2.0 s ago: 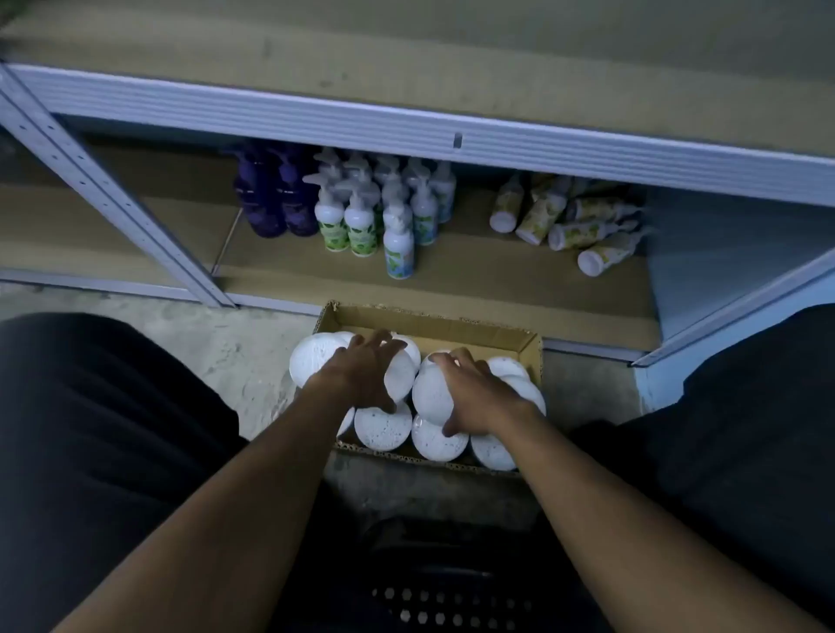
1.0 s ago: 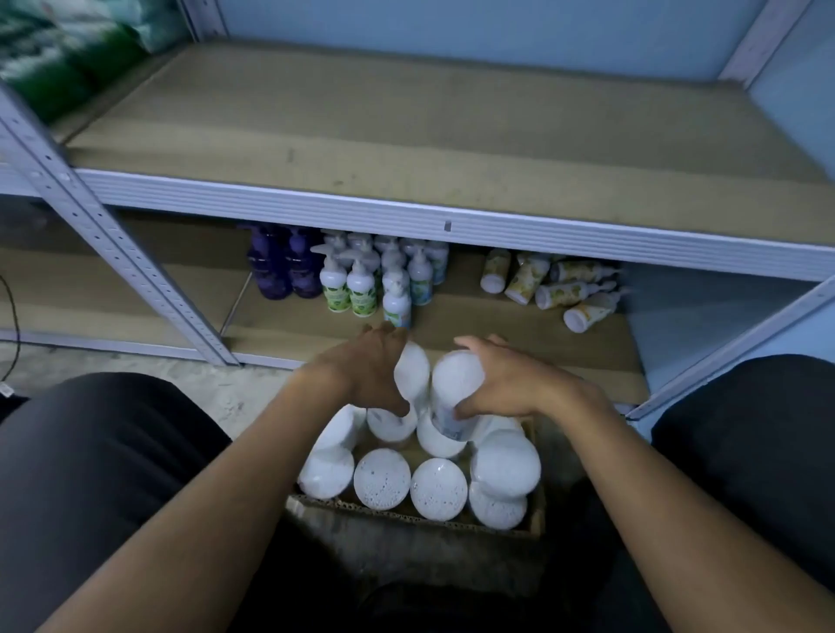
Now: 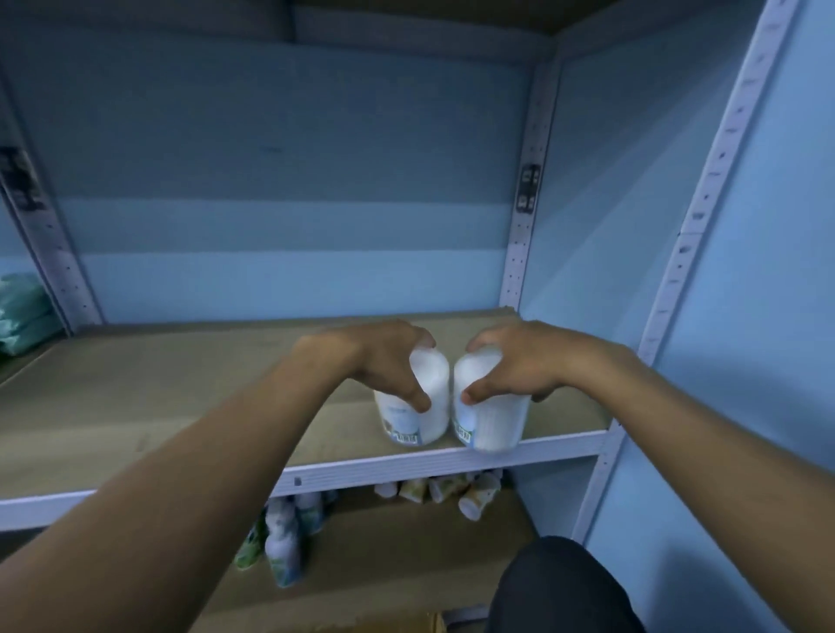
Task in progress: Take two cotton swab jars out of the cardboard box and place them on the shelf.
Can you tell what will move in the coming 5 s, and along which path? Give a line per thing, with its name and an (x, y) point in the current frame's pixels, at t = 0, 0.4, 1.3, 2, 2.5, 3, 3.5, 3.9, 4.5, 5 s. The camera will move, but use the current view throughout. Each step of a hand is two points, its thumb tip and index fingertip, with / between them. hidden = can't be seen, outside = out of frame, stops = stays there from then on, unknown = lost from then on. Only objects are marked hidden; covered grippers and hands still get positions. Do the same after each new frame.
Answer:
white cotton swab jar: (414, 398) (453, 393) (460, 381) (463, 335) (464, 317) (465, 311) (464, 304) (468, 303) (451, 317) (451, 317)
white cotton swab jar: (491, 402) (519, 396) (511, 378) (505, 333) (503, 315) (501, 309) (498, 302) (497, 302) (495, 315) (495, 315)
left hand: (427, 403)/(434, 338) (464, 397)/(473, 340) (459, 395)/(458, 354) (469, 346)/(458, 320) (472, 323)/(461, 300) (473, 313)/(464, 291) (471, 307)/(464, 284) (472, 309)/(469, 273) (424, 375)/(419, 340) (355, 466)/(352, 419)
right hand: (461, 397)/(463, 349) (491, 384)/(509, 359) (521, 385)/(500, 356) (512, 337)/(493, 309) (510, 315)/(498, 296) (506, 307)/(494, 283) (505, 301)/(494, 276) (500, 307)/(495, 270) (450, 381)/(450, 339) (390, 471)/(391, 414)

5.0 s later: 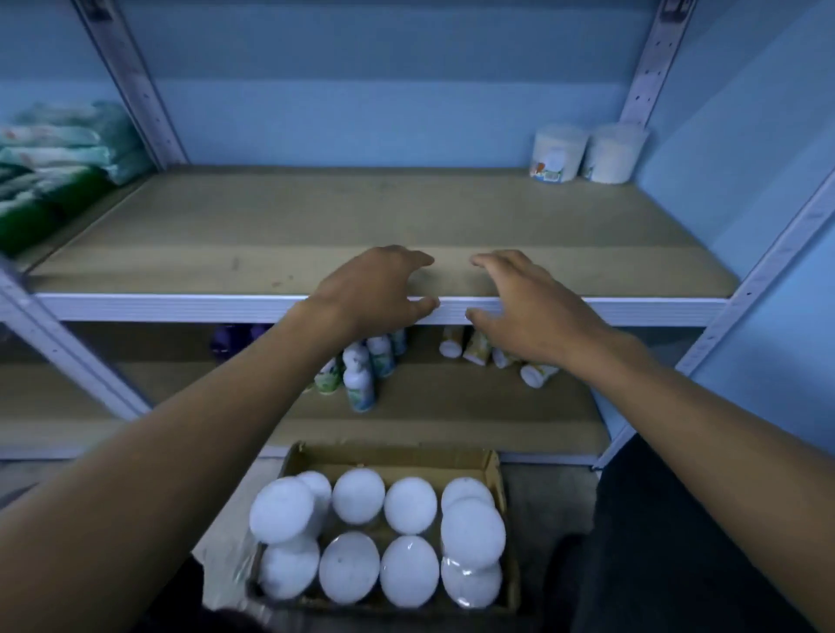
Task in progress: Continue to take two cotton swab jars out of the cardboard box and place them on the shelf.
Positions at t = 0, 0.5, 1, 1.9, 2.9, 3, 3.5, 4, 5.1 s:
white cotton swab jar: (283, 512) (283, 512) (283, 512) (301, 521) (353, 387) (365, 344) (410, 250) (416, 234) (420, 237)
white cotton swab jar: (472, 534) (472, 534) (472, 534) (454, 529) (452, 376) (463, 339) (497, 257) (498, 247) (493, 247)
left hand: (434, 301)/(431, 257) (383, 440)/(380, 381) (355, 513)/(345, 460) (315, 535)/(322, 473) (380, 390)/(396, 337) (393, 348)/(413, 283) (436, 259)/(447, 196) (443, 245)/(440, 182) (435, 245)/(444, 194)
right hand: (469, 309)/(474, 255) (424, 455)/(432, 382) (432, 529)/(446, 454) (449, 571)/(452, 491) (408, 376)/(415, 317) (418, 335)/(425, 277) (456, 241)/(484, 215) (470, 259)/(488, 199) (501, 261)/(479, 200)

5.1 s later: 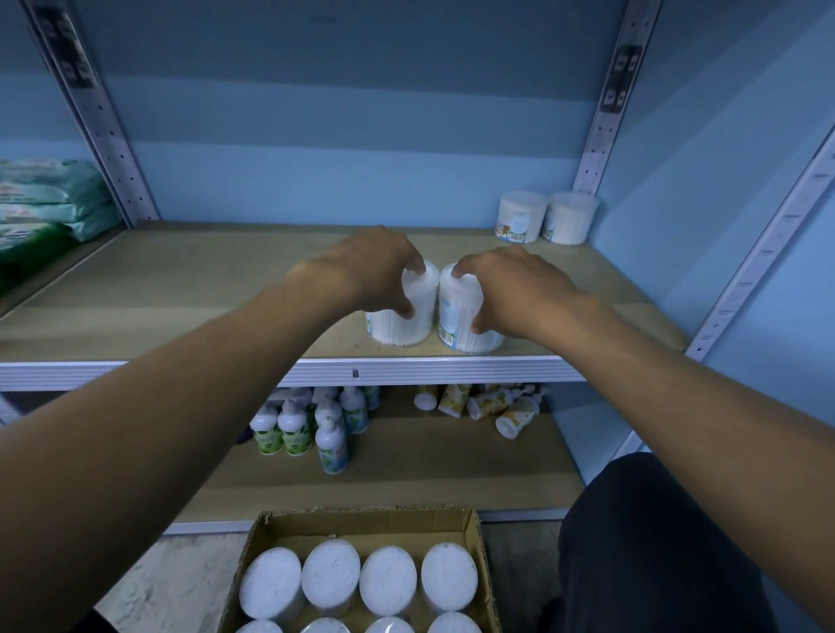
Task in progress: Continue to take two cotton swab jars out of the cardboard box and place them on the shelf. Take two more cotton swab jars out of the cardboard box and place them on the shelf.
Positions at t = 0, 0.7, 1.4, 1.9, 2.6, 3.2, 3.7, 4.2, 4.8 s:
white cotton swab jar: (402, 304) (419, 276) (429, 243) (435, 225) (431, 219) stops
white cotton swab jar: (470, 309) (475, 278) (475, 243) (476, 224) (475, 219) (478, 213) stops
left hand: (415, 308)/(422, 260) (432, 275)/(426, 249) (445, 236)/(434, 216) (451, 222)/(439, 199) (451, 215)/(438, 187) (420, 259)/(411, 224) (381, 346)/(369, 312) (385, 460)/(371, 396) (400, 630)/(380, 588)
right hand: (478, 323)/(455, 266) (488, 269)/(469, 244) (486, 235)/(472, 216) (484, 219)/(470, 193) (477, 227)/(469, 187) (455, 252)/(460, 217) (431, 351)/(433, 311) (445, 473)/(439, 405) outside/(441, 588)

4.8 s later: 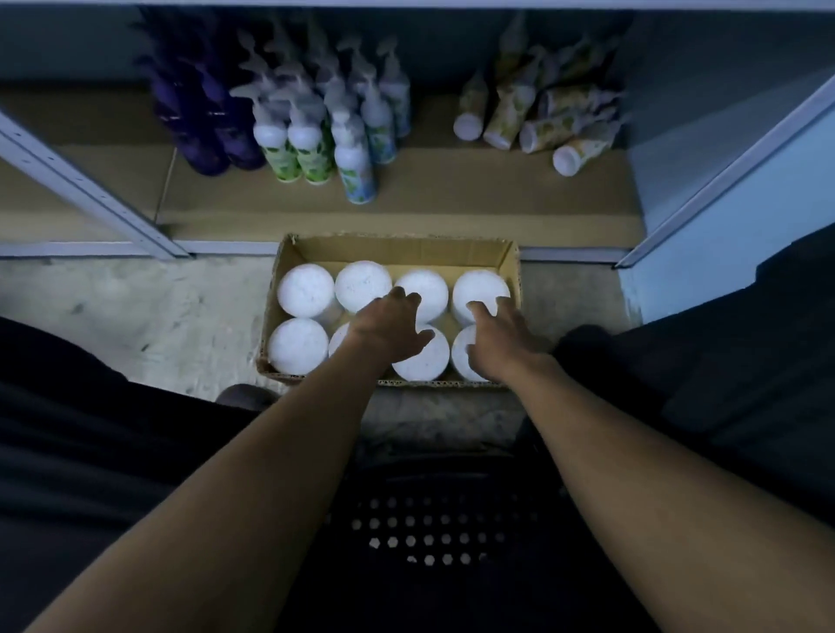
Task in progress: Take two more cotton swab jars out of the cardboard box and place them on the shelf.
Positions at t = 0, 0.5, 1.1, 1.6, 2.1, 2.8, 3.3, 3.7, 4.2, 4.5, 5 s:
white cotton swab jar: (421, 355) (428, 343) (429, 340) (429, 322) (413, 176) outside outside outside outside outside outside
white cotton swab jar: (471, 354) (470, 347) (472, 343) (478, 321) (495, 186) outside outside outside outside outside outside
left hand: (431, 330)/(412, 301) (451, 371)/(416, 323) (449, 369)/(427, 317) (450, 347)/(429, 289) (442, 213)/(418, 146) outside outside outside outside outside outside
right hand: (474, 344)/(473, 304) (454, 375)/(465, 323) (467, 371)/(470, 319) (469, 346)/(466, 291) (473, 220)/(465, 136) outside outside outside outside outside outside

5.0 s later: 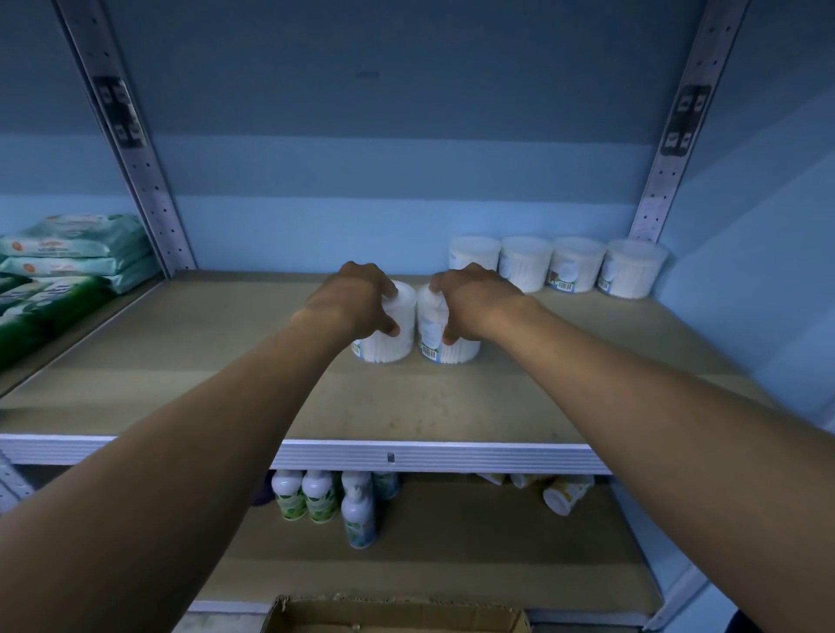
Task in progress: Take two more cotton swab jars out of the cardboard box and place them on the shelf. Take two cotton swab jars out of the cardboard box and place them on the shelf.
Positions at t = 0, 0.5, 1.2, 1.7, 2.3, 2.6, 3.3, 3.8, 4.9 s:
white cotton swab jar: (385, 322) (374, 299) (373, 278) (375, 269) stops
white cotton swab jar: (447, 324) (430, 300) (425, 279) (424, 270) stops
left hand: (396, 332)/(392, 287) (385, 300)/(378, 266) (385, 274)/(378, 248) (387, 263)/(381, 238) (386, 263)/(378, 234) (384, 262)/(379, 244) (370, 373)/(366, 321) (366, 542)/(360, 459) outside/(434, 629)
right hand: (451, 336)/(442, 297) (430, 307)/(423, 276) (416, 287)/(415, 252) (415, 278)/(418, 241) (415, 274)/(416, 241) (409, 277)/(411, 232) (395, 369)/(396, 307) (412, 532)/(411, 450) outside/(478, 618)

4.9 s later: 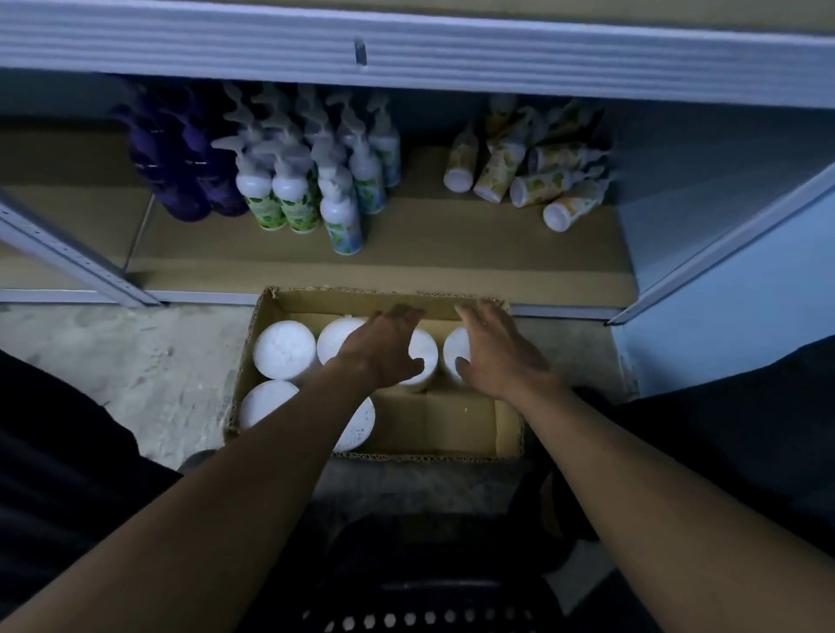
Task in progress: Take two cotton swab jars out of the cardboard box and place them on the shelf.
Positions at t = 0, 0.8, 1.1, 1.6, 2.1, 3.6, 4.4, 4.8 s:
white cotton swab jar: (416, 358) (420, 356) (419, 344) (412, 306) (373, 132) outside outside outside
white cotton swab jar: (463, 355) (461, 355) (462, 347) (475, 309) (556, 142) outside outside outside
left hand: (419, 362)/(420, 310) (421, 385)/(421, 317) (423, 374)/(418, 303) (420, 342)/(418, 252) (419, 178)/(387, 62) outside outside outside
right hand: (460, 359)/(463, 300) (468, 379)/(458, 321) (463, 370)/(458, 310) (473, 337)/(464, 248) (530, 188)/(516, 53) outside outside outside

